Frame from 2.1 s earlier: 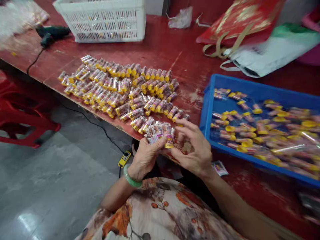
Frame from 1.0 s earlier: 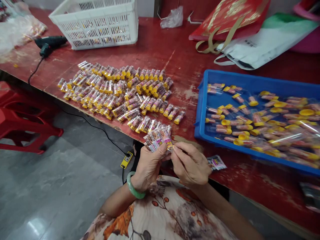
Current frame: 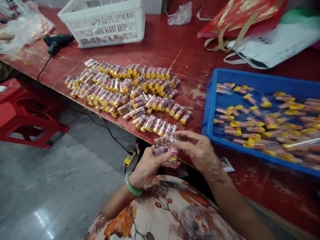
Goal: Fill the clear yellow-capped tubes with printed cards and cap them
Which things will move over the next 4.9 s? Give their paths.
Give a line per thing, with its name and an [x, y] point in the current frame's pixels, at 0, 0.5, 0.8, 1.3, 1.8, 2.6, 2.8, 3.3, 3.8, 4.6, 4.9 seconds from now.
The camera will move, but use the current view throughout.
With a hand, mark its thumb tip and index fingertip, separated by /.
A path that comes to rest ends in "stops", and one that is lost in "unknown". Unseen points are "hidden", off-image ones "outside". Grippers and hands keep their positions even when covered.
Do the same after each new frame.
bunch of printed cards: [162, 146] [137, 136] [138, 135] [163, 140] [168, 138] [165, 138] [167, 138] [167, 141] [163, 142] [172, 152] [174, 153]
clear yellow-capped tube: [174, 149] [172, 134] [172, 133] stops
clear yellow-capped tube: hidden hidden hidden hidden [240, 107] [220, 151] [199, 162] [195, 159] [200, 163] [196, 170] [200, 170]
left hand: [173, 152]/[177, 151] [143, 134]/[147, 135] [147, 136]/[148, 133] [174, 143]/[175, 143] [179, 141]/[177, 140] [177, 139]/[173, 136] [176, 139]/[174, 138] [175, 140]/[174, 139] [171, 141]/[168, 139] [181, 146]/[179, 145] [182, 146]/[180, 146]
right hand: [174, 144]/[173, 136] [157, 115]/[160, 117] [163, 114]/[165, 115] [229, 117]/[218, 109] [230, 112]/[232, 110] [221, 153]/[214, 147] [202, 165]/[197, 156] [195, 164]/[200, 156] [203, 169]/[206, 161] [197, 178]/[200, 178] [200, 176]/[205, 174]

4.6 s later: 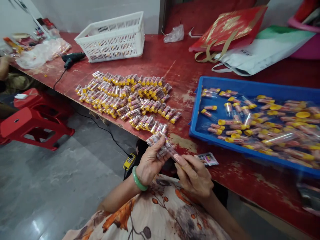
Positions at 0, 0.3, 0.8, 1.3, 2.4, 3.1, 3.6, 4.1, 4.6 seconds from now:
clear yellow-capped tube: [175, 155] [178, 155] [178, 155] [180, 151] [179, 152] [183, 157] [180, 155] [178, 153] [186, 159]
right hand: [178, 164]/[175, 159] [180, 163]/[180, 156] [178, 162]/[176, 156] [181, 158]/[184, 152] [180, 162]/[176, 157] [184, 163]/[185, 157] [185, 167]/[178, 162] [185, 166]/[177, 160] [190, 161]/[190, 157]

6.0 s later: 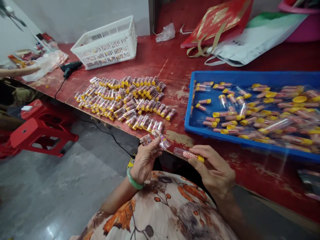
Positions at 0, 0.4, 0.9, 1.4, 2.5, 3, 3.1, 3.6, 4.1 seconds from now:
bunch of printed cards: [153, 140] [153, 142] [151, 142] [155, 146] [155, 148] [155, 149] [154, 148] [150, 147] [130, 135]
clear yellow-capped tube: [189, 155] [185, 157] [172, 151] [168, 148] [167, 147] [167, 147] [167, 146] [162, 144] [138, 132]
left hand: [159, 138]/[159, 138] [162, 139]/[161, 141] [162, 141]/[165, 141] [168, 146]/[169, 145] [168, 149]/[169, 148] [168, 149]/[168, 148] [168, 149]/[168, 147] [161, 145]/[163, 145] [140, 134]/[141, 134]
right hand: [190, 158]/[190, 152] [185, 160]/[187, 153] [172, 159]/[174, 156] [178, 158]/[174, 151] [175, 157]/[169, 153] [175, 158]/[169, 153] [175, 158]/[169, 153] [169, 154]/[165, 148] [155, 147]/[151, 140]

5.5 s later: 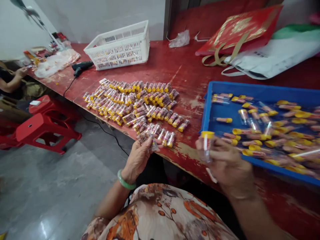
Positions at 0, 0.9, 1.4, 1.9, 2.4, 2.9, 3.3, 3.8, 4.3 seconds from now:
bunch of printed cards: [146, 139] [162, 155] [164, 156] [163, 154] [164, 155] [168, 162] [172, 166] [171, 162] [168, 163]
clear yellow-capped tube: [207, 146] [197, 172] [193, 176] [190, 171] [185, 169] [182, 164] [185, 165] [183, 163] [180, 162]
left hand: [155, 138]/[157, 137] [169, 152]/[165, 150] [175, 152]/[170, 152] [171, 152]/[170, 151] [175, 156]/[174, 152] [184, 167]/[184, 163] [190, 171]/[188, 166] [187, 165]/[187, 164] [183, 164]/[184, 166]
right hand: [212, 146]/[202, 144] [200, 175]/[193, 156] [193, 180]/[202, 176] [188, 179]/[200, 176] [183, 174]/[191, 173] [186, 175]/[189, 168] [187, 174]/[193, 172] [192, 175]/[192, 172] [190, 179]/[182, 170]

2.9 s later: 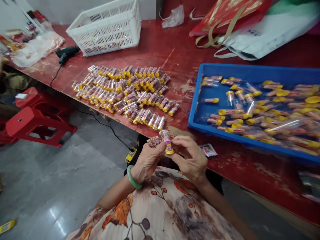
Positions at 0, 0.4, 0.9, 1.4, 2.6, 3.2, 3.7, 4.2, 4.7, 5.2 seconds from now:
bunch of printed cards: [154, 141] [157, 144] [156, 141] [154, 142] hidden hidden [157, 128] [161, 133] [162, 136] [160, 132]
clear yellow-capped tube: [211, 101] [211, 101] [211, 101] [211, 101] [211, 101] [213, 100] [185, 136] [178, 134] [172, 144] [168, 143]
left hand: [167, 143]/[169, 141] [172, 146]/[172, 143] [170, 142]/[171, 142] [167, 141]/[169, 144] [121, 109]/[118, 111] [137, 115]/[140, 118] [162, 127]/[164, 128] [161, 129]/[159, 133] stops
right hand: [171, 151]/[173, 144] [172, 151]/[176, 148] [175, 151]/[174, 147] [174, 155]/[167, 147] [173, 145]/[170, 144] [212, 97]/[215, 100] [184, 135]/[184, 136] [171, 136]/[178, 133] [174, 148]/[173, 140] [167, 149]/[166, 146]

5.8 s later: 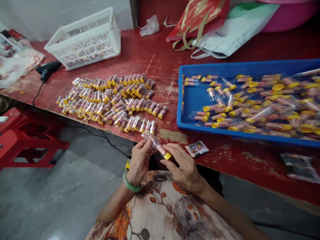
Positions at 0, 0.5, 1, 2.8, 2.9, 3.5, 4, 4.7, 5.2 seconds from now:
clear yellow-capped tube: [160, 147] [161, 149] [159, 149] hidden [124, 122] [120, 120] hidden hidden hidden
small stack of printed cards: [197, 149] [197, 149] [197, 149] [197, 149] [197, 149] [197, 149] [202, 147] [202, 148] [209, 151]
left hand: [152, 140]/[153, 141] [163, 153]/[163, 150] [162, 153]/[165, 148] unknown
right hand: [163, 159]/[161, 148] [156, 160]/[166, 146] [159, 157]/[164, 147] [170, 153]/[168, 151] [172, 152]/[170, 150] [211, 147]/[210, 147] [195, 145]/[196, 142] [196, 146]/[198, 143] [209, 149]/[203, 150]

